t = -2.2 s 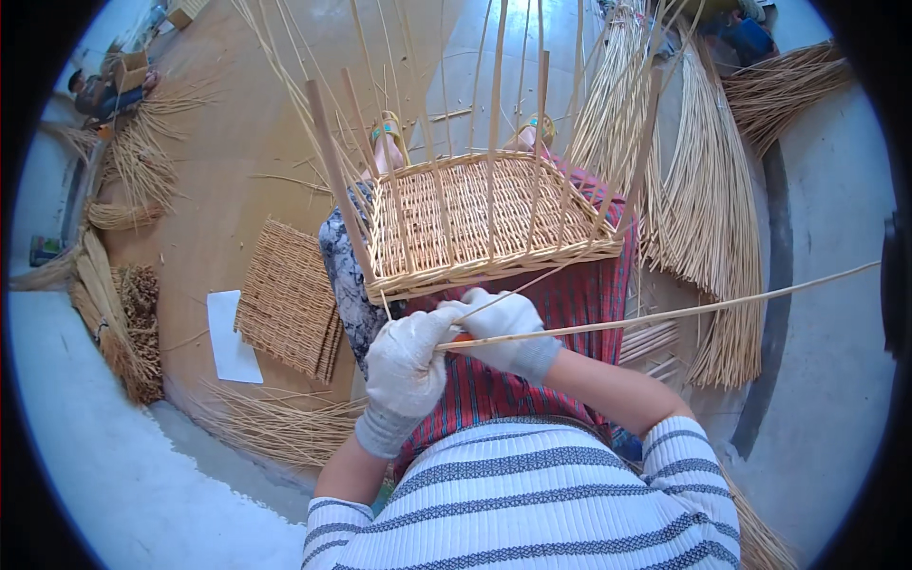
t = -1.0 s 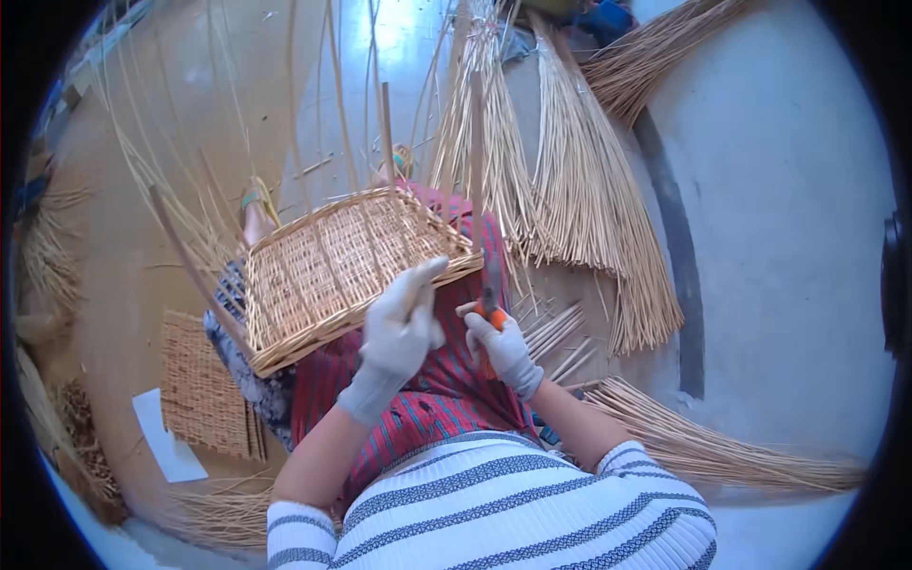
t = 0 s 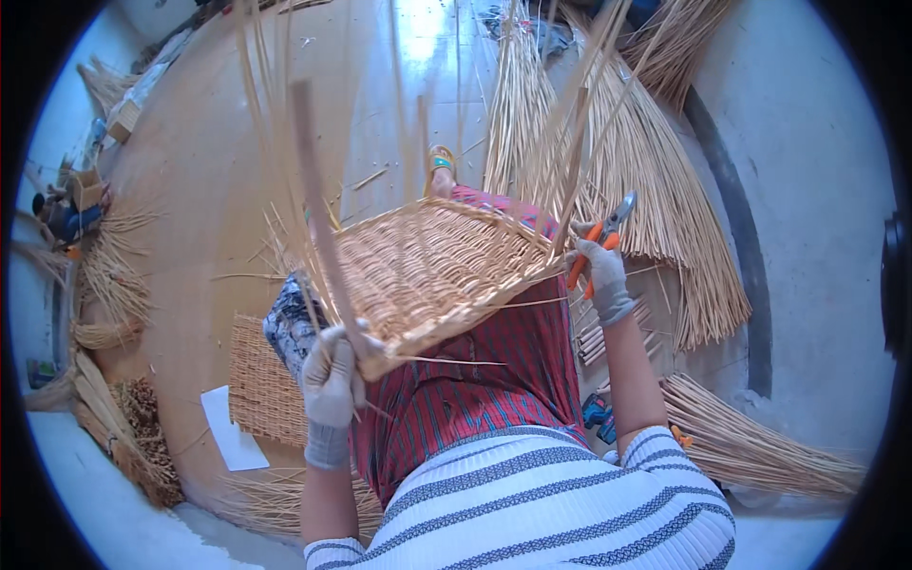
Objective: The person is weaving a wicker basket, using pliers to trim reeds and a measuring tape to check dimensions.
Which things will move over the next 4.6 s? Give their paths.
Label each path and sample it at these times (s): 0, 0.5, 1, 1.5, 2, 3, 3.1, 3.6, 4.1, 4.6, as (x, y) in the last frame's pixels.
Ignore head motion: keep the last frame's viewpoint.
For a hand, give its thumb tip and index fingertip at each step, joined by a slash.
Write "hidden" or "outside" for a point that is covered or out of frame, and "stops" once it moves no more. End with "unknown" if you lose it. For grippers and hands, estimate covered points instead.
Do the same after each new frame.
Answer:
unfinished wicker basket: (428, 274) (395, 266) (402, 267) (402, 267) (402, 267) (390, 261) (392, 260) (389, 268) (400, 261) (373, 233)
orange-handled cutting pliers: (601, 239) (494, 200) (538, 242) (474, 270) (411, 306) (366, 317) (363, 318) (466, 260) hidden hidden
few thin reed offcuts: (485, 361) (520, 372) (549, 380) (523, 410) (490, 455) hidden hidden hidden hidden hidden
left hand: (344, 343)/(357, 323) (370, 326)/(366, 295) (493, 347)/(494, 337) (465, 385)/(465, 370) (432, 424)/(430, 403) (307, 311)/(307, 312) (310, 308)/(312, 309) (229, 435)/(230, 433) (336, 349)/(310, 325) (323, 250)/(307, 225)
right hand: (575, 241)/(575, 229) (486, 230)/(484, 215) (532, 260)/(537, 223) (479, 284)/(473, 238) (419, 315)/(403, 270) (372, 346)/(382, 301) (369, 343)/(378, 299) (456, 289)/(472, 256) (548, 293)/(563, 279) (390, 204)/(400, 170)

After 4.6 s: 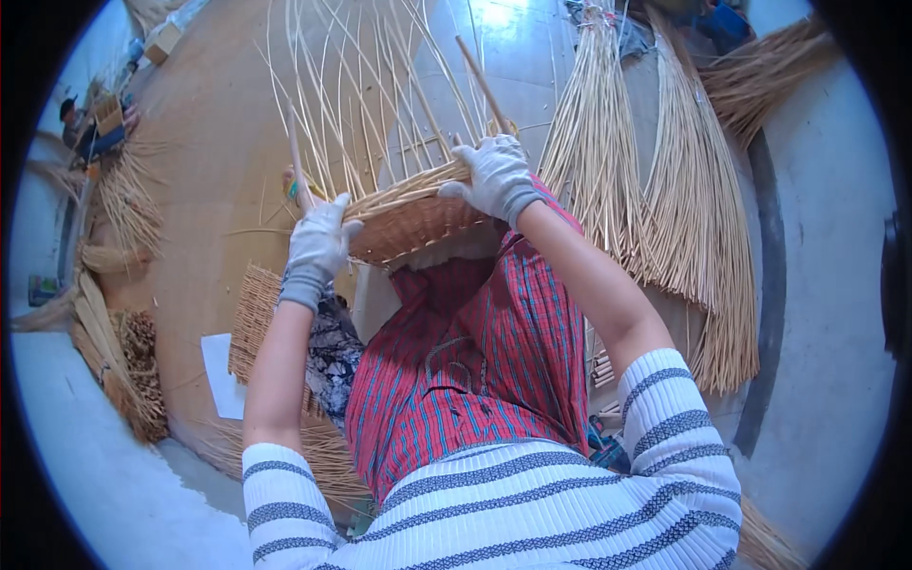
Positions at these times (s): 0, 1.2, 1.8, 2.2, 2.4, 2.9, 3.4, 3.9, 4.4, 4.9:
unfinished wicker basket: (413, 217) (405, 219) (401, 201) (375, 256) (425, 296) (427, 292) (419, 271) (420, 273) (395, 277) (372, 285)
left hand: (355, 228)/(341, 197) (374, 312)/(355, 286) (408, 164)/(406, 140) (245, 350)/(190, 289) (283, 369)/(258, 331) (285, 376)/(292, 354) (320, 331)/(306, 307) (379, 323)/(378, 293) (484, 290)/(489, 257) (461, 299)/(469, 264)
right hand: (441, 193)/(458, 154) (543, 217)/(558, 195) (573, 279)/(571, 271) (574, 155)/(548, 144) (602, 235)/(589, 231) (541, 312)/(539, 312) (522, 257)/(541, 231) (486, 262)/(492, 241) (416, 184)/(411, 189) (380, 166)/(383, 154)

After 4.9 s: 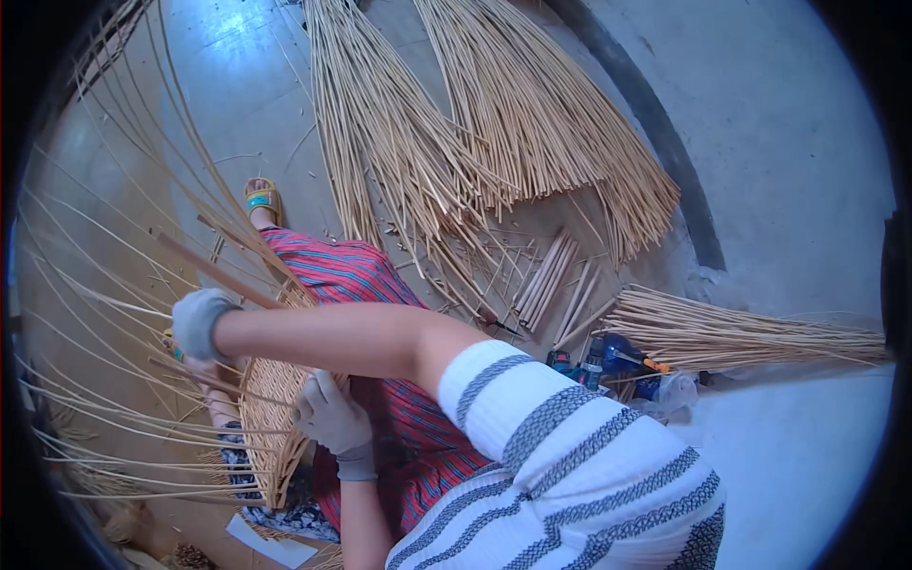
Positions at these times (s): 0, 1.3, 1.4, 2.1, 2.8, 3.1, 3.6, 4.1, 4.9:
unfinished wicker basket: (278, 413) (201, 353) stops
left hand: (339, 391)/(318, 364) (299, 382)/(291, 366) (341, 394)/(344, 385) (362, 393)/(370, 381) (364, 393)/(370, 381) (363, 393)/(369, 382) (363, 400)/(370, 384) (361, 397)/(368, 383) (366, 416)/(373, 400)
right hand: (188, 344)/(184, 325) (331, 225)/(337, 197) (327, 220)/(335, 190) (366, 234)/(394, 193) (351, 227)/(361, 201) (343, 208)/(368, 184) (361, 203)/(363, 181) (345, 208)/(363, 201) (335, 253)/(341, 245)

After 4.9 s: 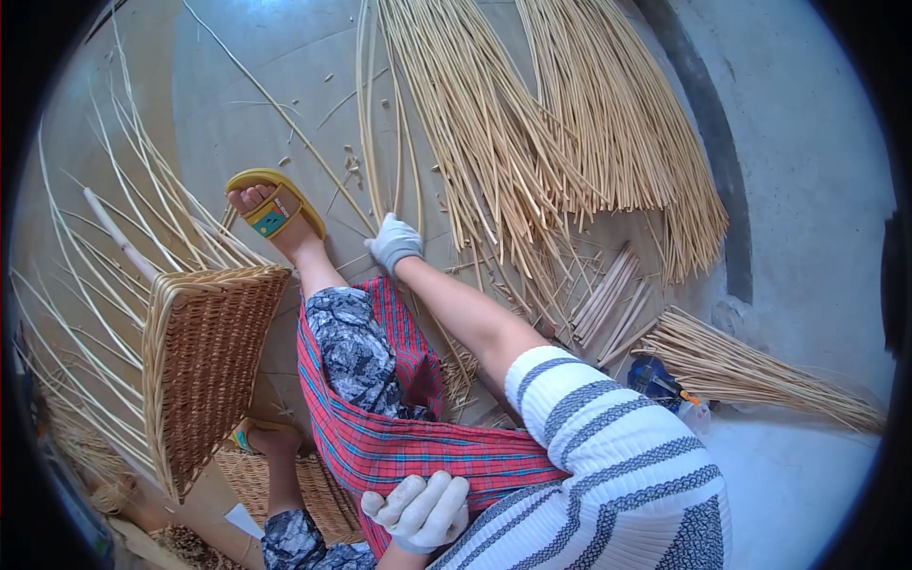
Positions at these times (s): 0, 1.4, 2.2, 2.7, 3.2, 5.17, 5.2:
gathered bundle of long reeds: (385, 157) (422, 142) (426, 139) (423, 133) (427, 134) (469, 101) (478, 99)
left hand: (451, 495)/(463, 482) (438, 494)/(452, 485) (435, 500)/(447, 489) (434, 498)/(446, 486) (432, 500)/(442, 488) (483, 475)/(492, 469) (490, 481)/(500, 477)
right hand: (376, 238)/(383, 227) (433, 214)/(439, 198) (432, 216)/(456, 188) (438, 204)/(446, 195) (434, 208)/(445, 190) (464, 162)/(469, 166) (473, 156)/(478, 162)

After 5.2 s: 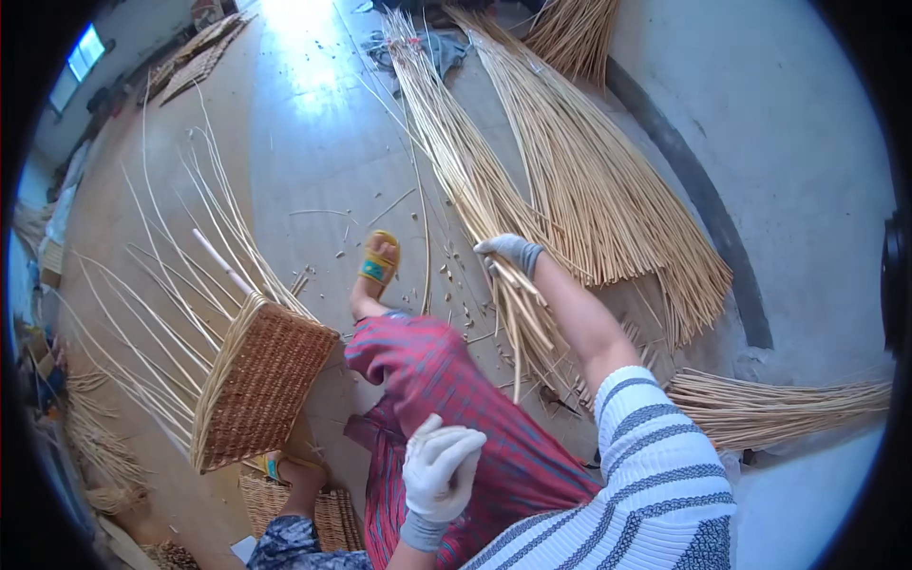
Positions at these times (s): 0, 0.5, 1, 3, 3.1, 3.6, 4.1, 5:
gathered bundle of long reeds: (473, 207) (549, 211) (504, 212) (294, 489) (320, 450) (368, 360) (384, 358) (384, 355)
small handful of long reeds: hidden hidden hidden hidden hidden (515, 291) (501, 316) (549, 321)
left hand: (467, 452)/(472, 441) (435, 484)/(439, 473) (462, 527)/(465, 516) (74, 264)/(91, 229) (185, 301)/(193, 251) (403, 401)/(384, 367) (415, 408)/(397, 388) (413, 412)/(403, 398)
right hand: (472, 248)/(478, 253) (580, 275)/(578, 276) (514, 273)/(513, 268) (494, 526)/(479, 517) (471, 521)/(454, 506) (533, 341)/(541, 334) (518, 373)/(524, 366) (606, 425)/(590, 433)

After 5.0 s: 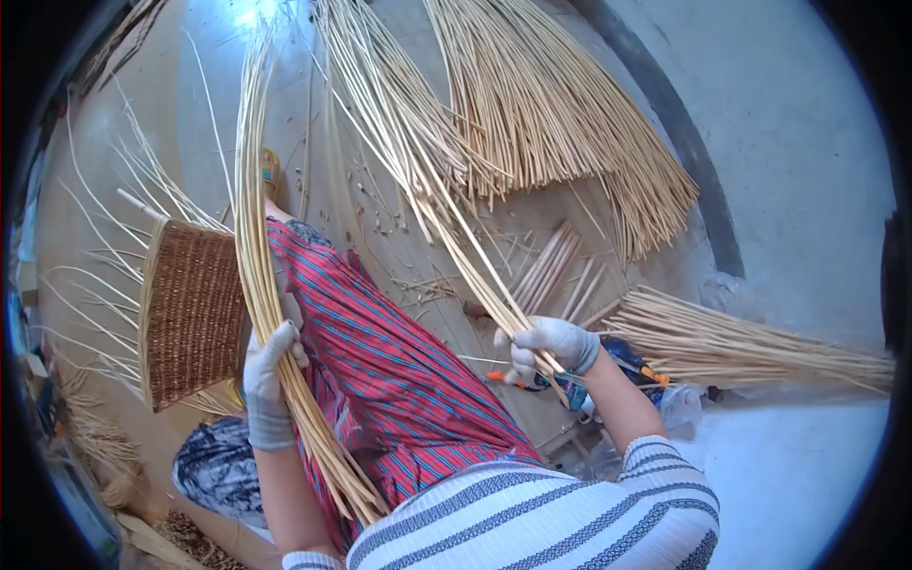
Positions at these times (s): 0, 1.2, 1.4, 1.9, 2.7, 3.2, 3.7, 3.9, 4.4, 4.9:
gathered bundle of long reeds: (256, 271) (208, 360) (197, 367) (242, 304) (252, 272) (250, 269) (245, 272) (241, 270) (179, 313) hidden
small handful of long reeds: (435, 221) (792, 548) (764, 289) (248, 310) hidden hidden hidden hidden hidden hidden
small handful of long reeds: hidden hidden hidden hidden (389, 139) (373, 163) (385, 168) (390, 148) (348, 288) hidden
left hand: (285, 326)/(282, 312) (228, 383)/(236, 346) (218, 390)/(220, 345) (258, 337)/(280, 319) (269, 320)/(282, 311) (268, 320)/(283, 317) (264, 328)/(279, 323) (264, 328)/(275, 317) (219, 388)/(226, 327) unknown
right hand: (508, 342)/(494, 351) (700, 566)/(679, 566) (556, 367)/(523, 362) (346, 445)/(338, 403) (405, 198)/(418, 189) (374, 230)/(394, 238) (388, 229)/(396, 236) (425, 221)/(414, 226) (421, 423)/(397, 429) (231, 509)/(209, 482)

